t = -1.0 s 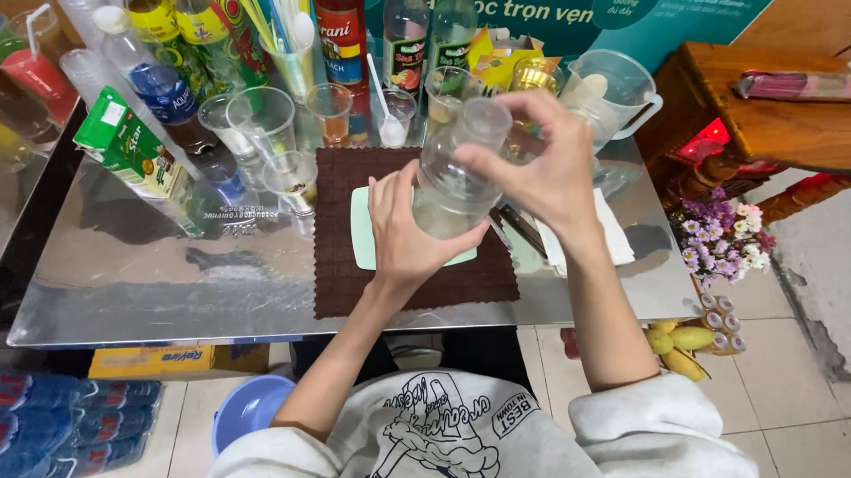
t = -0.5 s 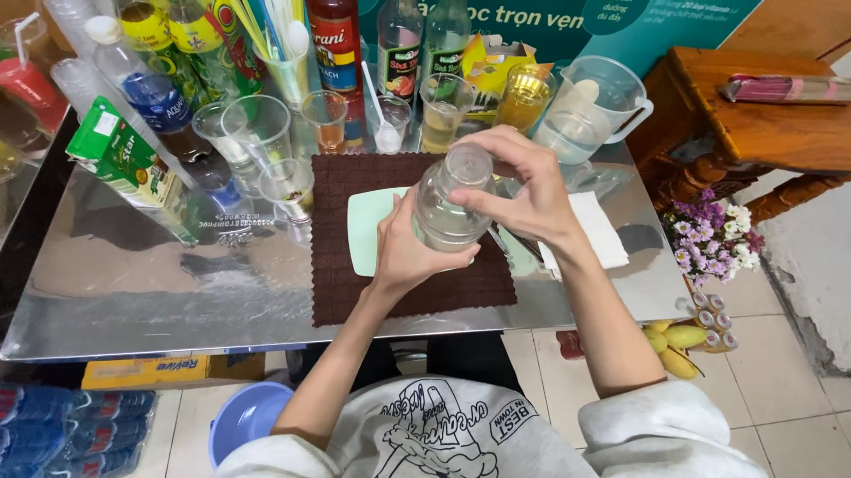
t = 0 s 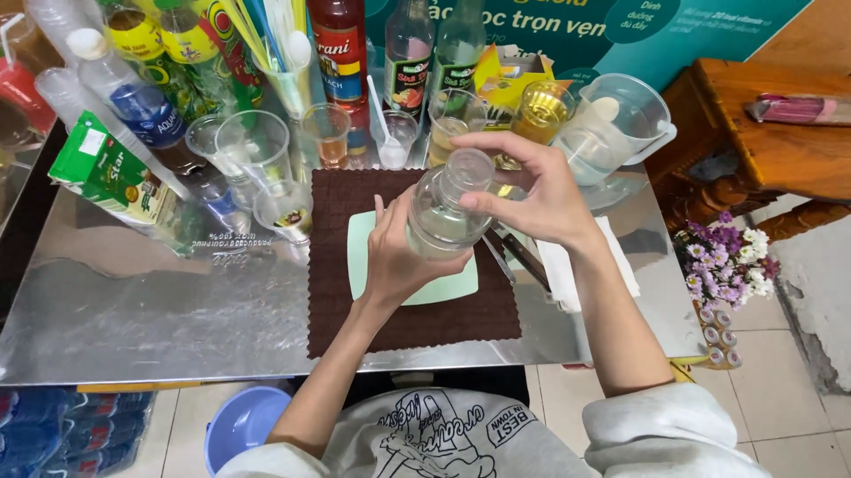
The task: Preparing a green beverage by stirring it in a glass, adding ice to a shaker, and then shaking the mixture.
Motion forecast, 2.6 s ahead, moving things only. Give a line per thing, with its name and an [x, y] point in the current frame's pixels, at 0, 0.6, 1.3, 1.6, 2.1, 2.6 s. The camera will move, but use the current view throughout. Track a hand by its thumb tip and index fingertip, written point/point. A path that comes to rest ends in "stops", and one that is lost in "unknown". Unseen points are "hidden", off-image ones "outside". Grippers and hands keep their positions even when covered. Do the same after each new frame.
clear plastic cocktail shaker: [445, 215] [448, 205] [435, 211] [360, 250] [315, 269] [310, 269]
small clear shaker cap: [467, 175] [493, 128] [486, 145] [475, 203] [452, 223] [450, 223]
left hand: [471, 242]/[429, 187] [467, 243]/[428, 180] [453, 243]/[414, 180] [392, 279]/[335, 223] [358, 299]/[288, 262] [332, 328]/[266, 327]
right hand: [453, 202]/[455, 139] [501, 153]/[486, 88] [471, 165]/[482, 103] [461, 216]/[491, 170] [465, 233]/[478, 189] [566, 276]/[566, 255]

